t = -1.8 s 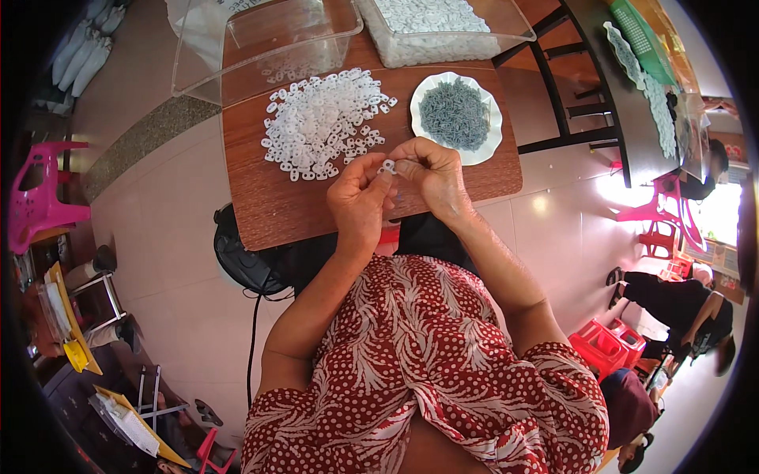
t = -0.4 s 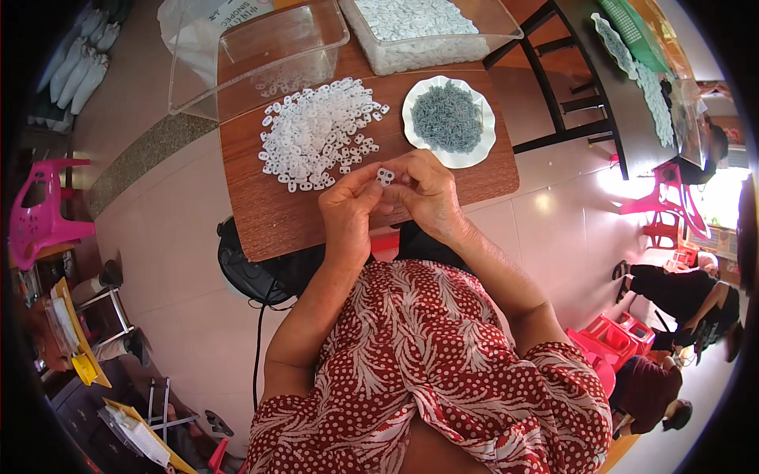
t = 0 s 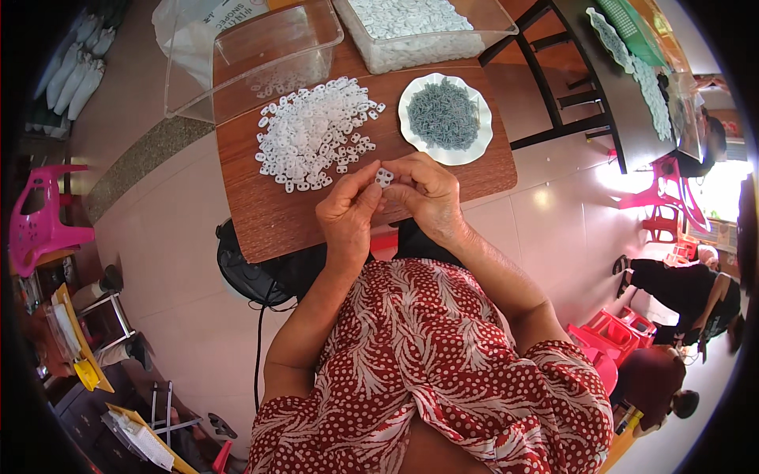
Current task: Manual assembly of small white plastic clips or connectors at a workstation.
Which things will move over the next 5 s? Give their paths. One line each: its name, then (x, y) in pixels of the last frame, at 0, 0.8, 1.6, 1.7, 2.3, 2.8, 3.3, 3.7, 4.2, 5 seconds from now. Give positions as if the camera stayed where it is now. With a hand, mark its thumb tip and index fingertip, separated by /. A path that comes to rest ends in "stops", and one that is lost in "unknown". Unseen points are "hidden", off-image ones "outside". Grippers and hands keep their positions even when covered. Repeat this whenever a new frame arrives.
small white plastic clip: (384, 177) (381, 177) (380, 183) (379, 183) (382, 179) (369, 173) (381, 170) (379, 179) (373, 186) hidden
left hand: (378, 185)/(376, 164) (376, 183)/(373, 167) (374, 192)/(373, 171) (373, 191)/(372, 171) (375, 187)/(375, 170) (363, 178)/(364, 167) (371, 179)/(372, 159) (372, 188)/(372, 167) (367, 189)/(367, 174) (358, 163)/(358, 157)
right hand: (389, 189)/(387, 166) (389, 186)/(384, 168) (387, 192)/(387, 170) (386, 191)/(388, 171) (384, 184)/(388, 169) (376, 180)/(376, 163) (378, 187)/(386, 159) (376, 190)/(388, 165) (372, 191)/(379, 173) (442, 6)/outside

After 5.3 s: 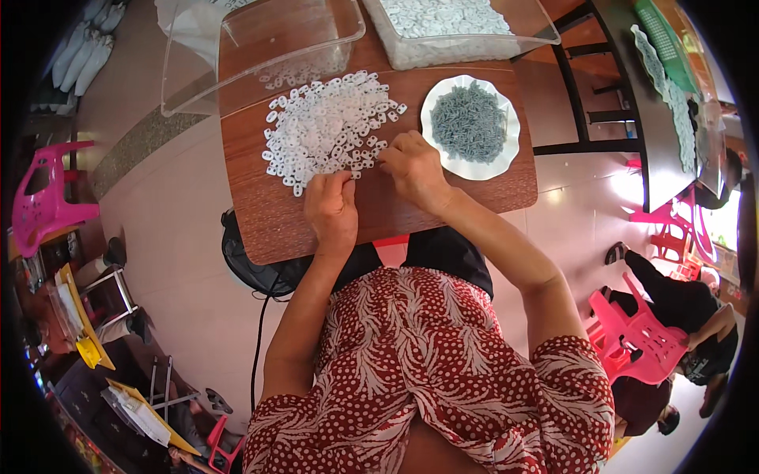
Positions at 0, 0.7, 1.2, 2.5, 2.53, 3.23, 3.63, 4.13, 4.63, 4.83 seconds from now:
small white plastic clip base: hidden hidden hidden (371, 209) (372, 210) (381, 214) stops
left hand: (350, 183)/(348, 176) (356, 179)/(354, 176) (356, 184)/(356, 178) (372, 210)/(375, 205) (372, 210)/(376, 207) (380, 217)/(382, 209) (386, 219)/(386, 214) (386, 219)/(384, 215) stops
right hand: (393, 161)/(387, 159) (387, 168)/(384, 163) (390, 170)/(389, 165) (396, 213)/(393, 204) (396, 213)/(394, 205) (400, 216)/(401, 200) (398, 219)/(401, 200) (397, 218)/(397, 206) (395, 215)/(397, 209) (393, 217)/(397, 213)

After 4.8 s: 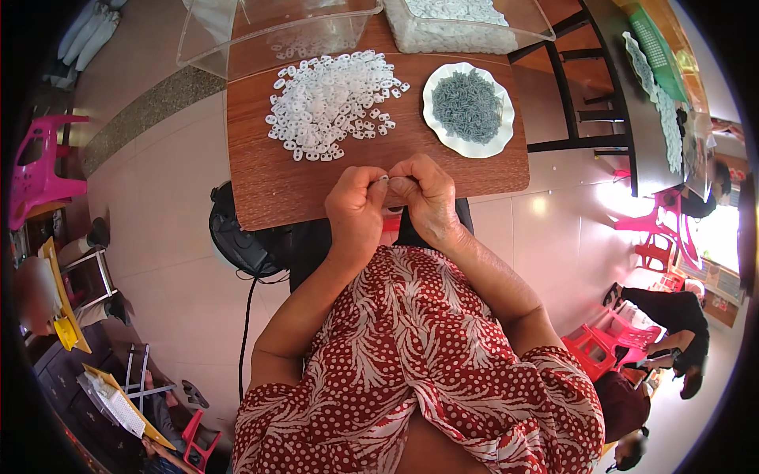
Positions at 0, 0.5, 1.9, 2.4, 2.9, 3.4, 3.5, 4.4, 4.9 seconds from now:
small white plastic clip base: (384, 179) (377, 172) (304, 171) (321, 157) (340, 135) (356, 126) (357, 128) (308, 172) (290, 170)
small white plastic clip cover: hidden hidden hidden (346, 128) (361, 137) (384, 130) (394, 122) hidden hidden
left hand: (382, 181)/(383, 176) (377, 173)/(379, 171) (302, 172)/(304, 169) (322, 157)/(323, 157) (341, 136)/(341, 134) (359, 128)/(360, 127) (359, 130)/(360, 130) (308, 173)/(309, 172) (289, 171)/(290, 170)
right hand: (394, 182)/(398, 176) (390, 176)/(388, 169) (324, 142)/(313, 139) (351, 130)/(348, 122) (371, 137)/(373, 124) (394, 135)/(394, 120) (403, 128)/(403, 113) (344, 139)/(339, 133) (325, 168)/(322, 162)

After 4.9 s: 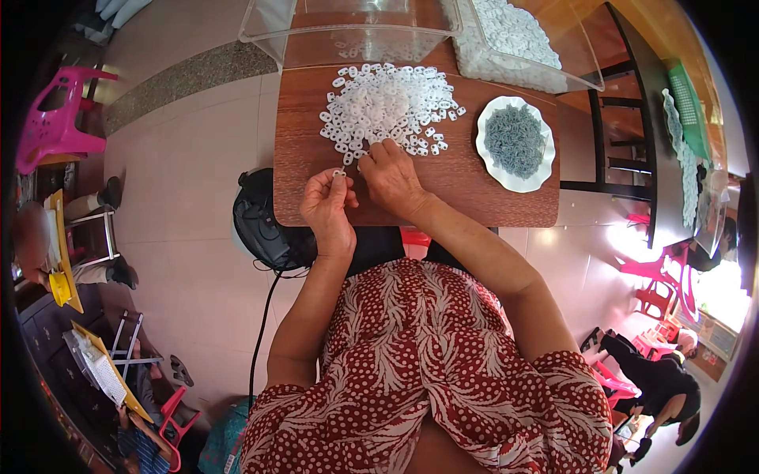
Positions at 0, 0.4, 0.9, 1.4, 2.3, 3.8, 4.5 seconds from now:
small white plastic clip base: (339, 173) (369, 171) (418, 175) (429, 180) (434, 183) (461, 181) (474, 183)
small white plastic clip cover: hidden (395, 166) (435, 171) (443, 169) (436, 179) (461, 181) (474, 183)
left hand: (338, 173)/(339, 172) (369, 171)/(371, 171) (417, 177)/(418, 178) (430, 183)/(429, 182) (435, 185)/(435, 186) (454, 185)/(459, 168) (469, 188)/(474, 168)
right hand: (371, 176)/(370, 170) (402, 167)/(400, 165) (443, 171)/(436, 165) (452, 171)/(446, 166) (446, 184)/(445, 177) (462, 196)/(471, 174) (469, 197)/(484, 176)

